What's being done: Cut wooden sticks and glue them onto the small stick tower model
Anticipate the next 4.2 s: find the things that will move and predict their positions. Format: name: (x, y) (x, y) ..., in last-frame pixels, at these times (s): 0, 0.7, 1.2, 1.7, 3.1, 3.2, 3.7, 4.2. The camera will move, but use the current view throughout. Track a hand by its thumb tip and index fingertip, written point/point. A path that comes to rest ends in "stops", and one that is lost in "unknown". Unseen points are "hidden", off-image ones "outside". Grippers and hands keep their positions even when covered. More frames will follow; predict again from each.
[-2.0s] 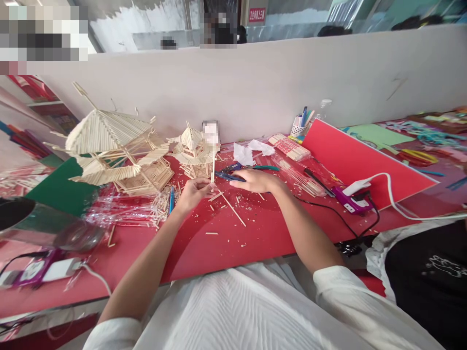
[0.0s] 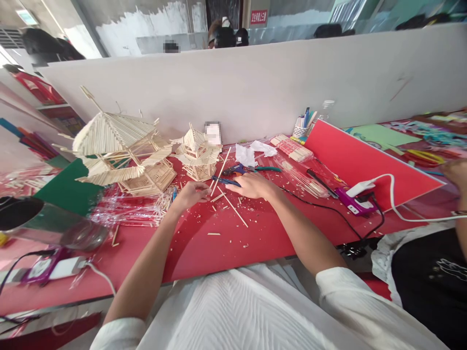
thin wooden stick: (220, 172) (217, 174) (218, 170) (218, 169) (214, 178) (214, 178) (220, 187) (219, 190)
blue-handled cutting pliers: (228, 182) (225, 191) (224, 191) (224, 191) (241, 183) (241, 183) (244, 188) (247, 185)
left hand: (215, 192)/(211, 194) (219, 197)/(224, 185) (218, 196)/(223, 186) (218, 196)/(222, 185) (204, 197)/(213, 194) (204, 196)/(213, 194) (206, 196)/(216, 194) (207, 194)/(211, 189)
right hand: (226, 186)/(236, 187) (226, 198)/(237, 195) (223, 196)/(234, 194) (223, 196)/(233, 193) (244, 187)/(252, 181) (244, 188)/(253, 181) (238, 194)/(244, 185) (231, 203)/(228, 197)

